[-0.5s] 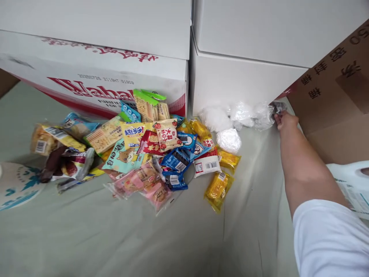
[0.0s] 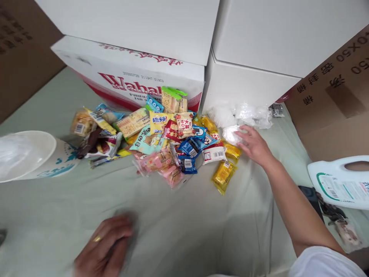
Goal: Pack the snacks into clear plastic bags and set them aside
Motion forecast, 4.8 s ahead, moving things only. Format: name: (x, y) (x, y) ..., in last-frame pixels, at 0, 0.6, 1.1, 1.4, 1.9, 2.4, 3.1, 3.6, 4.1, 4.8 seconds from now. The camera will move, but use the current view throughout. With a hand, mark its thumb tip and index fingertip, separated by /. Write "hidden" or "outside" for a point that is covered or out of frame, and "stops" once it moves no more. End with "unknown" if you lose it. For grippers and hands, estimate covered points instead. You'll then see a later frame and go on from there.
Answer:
clear plastic wrap sheet: (232, 135) (201, 170) (193, 173) (198, 170) (198, 175) (195, 180) (196, 173) (192, 175) (192, 165) (188, 172)
left hand: (130, 232)/(138, 233) (185, 194)/(184, 183) (165, 195)/(169, 200) (151, 190)/(159, 189) (156, 199)/(165, 201) (168, 207)/(177, 203) (156, 195)/(162, 195) (155, 191)/(160, 189) (157, 200)/(160, 192) (153, 222)/(160, 201)
right hand: (241, 141)/(239, 135) (188, 188)/(193, 186) (180, 201)/(187, 195) (202, 194)/(206, 190) (193, 188)/(191, 182) (186, 203)/(178, 209) (199, 191)/(201, 176) (197, 203)/(201, 193) (171, 205)/(170, 198) (163, 226)/(166, 212)

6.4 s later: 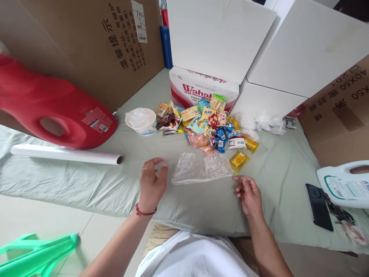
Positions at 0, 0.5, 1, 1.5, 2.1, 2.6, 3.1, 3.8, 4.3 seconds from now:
clear plastic wrap sheet: (202, 168) (210, 176) (218, 178) (220, 179) (209, 203) (205, 212) (207, 204) (206, 211) (205, 211)
right hand: (242, 177)/(241, 179) (237, 170)/(241, 167) (246, 174)/(249, 172) (224, 177)/(221, 186) (215, 188)/(213, 194) (214, 200)/(210, 201) (216, 184)/(218, 192) (213, 172)/(213, 178) (214, 173)/(211, 176)

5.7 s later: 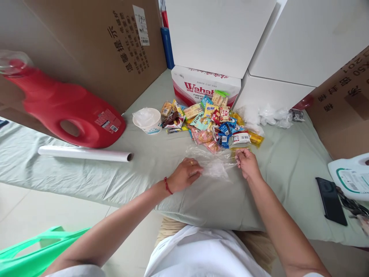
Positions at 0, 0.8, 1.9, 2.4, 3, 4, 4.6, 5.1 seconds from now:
clear plastic wrap sheet: (215, 163) (209, 169) (215, 181) (219, 174) (221, 186) (209, 184) (215, 187) (220, 186)
left hand: (201, 173)/(204, 172) (188, 178)/(175, 188) (176, 192)/(196, 174) (181, 164)/(196, 170) (190, 164)/(196, 163) (195, 164)/(196, 150) (193, 158)/(194, 149) (199, 169)/(204, 170)
right hand: (235, 150)/(237, 153) (243, 157)/(240, 157) (242, 223)/(230, 216) (191, 206)/(181, 199) (165, 206)/(169, 186) (210, 183)/(211, 185) (177, 206)/(177, 204) unknown

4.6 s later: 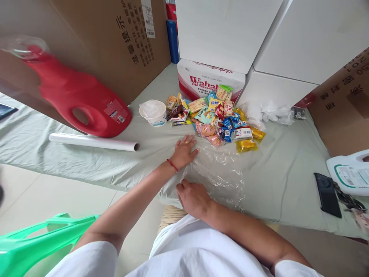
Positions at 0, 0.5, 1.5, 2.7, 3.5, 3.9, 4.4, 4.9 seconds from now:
clear plastic wrap sheet: (218, 175) (223, 173) (204, 174) stops
pink snack packets: (209, 133) (209, 133) (212, 142) (207, 142) (203, 162) (204, 174) (205, 178) (202, 174)
left hand: (196, 150)/(196, 142) (202, 160)/(207, 161) (195, 177)/(196, 162) (195, 181)/(194, 166) (196, 179)/(194, 164) (194, 179)/(194, 164) (192, 180)/(193, 165) (187, 185)/(187, 167)

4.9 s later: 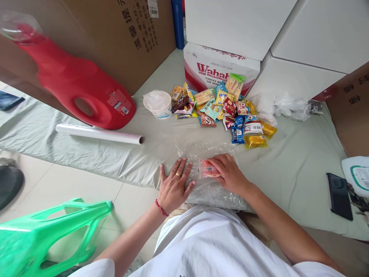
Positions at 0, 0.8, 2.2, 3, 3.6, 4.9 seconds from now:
clear plastic wrap sheet: (210, 175) (206, 174) (197, 165) (201, 173) (218, 169) (282, 144)
pink snack packets: (209, 169) (208, 171) (207, 172) (206, 174) (213, 170) (282, 147)
left hand: (193, 180)/(193, 162) (182, 201)/(193, 198) (203, 176)/(211, 175) (169, 168)/(174, 165) (209, 172)/(209, 179) (224, 170)/(237, 160)
right hand: (216, 175)/(207, 161) (236, 205)/(228, 200) (214, 176)/(206, 176) (217, 186)/(202, 179) (220, 184)/(211, 182) (291, 148)/(284, 149)

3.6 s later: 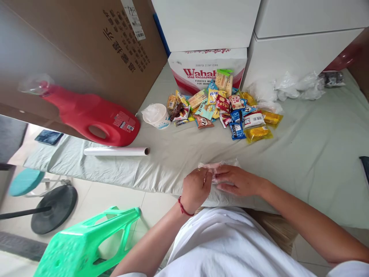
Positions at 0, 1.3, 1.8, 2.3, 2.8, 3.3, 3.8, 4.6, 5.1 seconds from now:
clear plastic wrap sheet: (214, 169) (288, 133) (336, 86) (340, 87) stops
pink snack packets: (213, 170) (288, 135) (336, 86) (340, 87) stops
clear plastic wrap sheet: hidden hidden (285, 86) (286, 81) (280, 86) (231, 144) (228, 153) (230, 155) (229, 161)
left hand: (209, 173)/(210, 179) (223, 169)/(233, 157) unknown
right hand: (219, 184)/(211, 182) (299, 134)/(294, 136) (340, 80)/(341, 79) (282, 87)/(280, 92) (285, 86)/(288, 88) (230, 143)/(231, 145) (233, 157)/(228, 157) (233, 156)/(232, 159) (245, 153)/(247, 160)

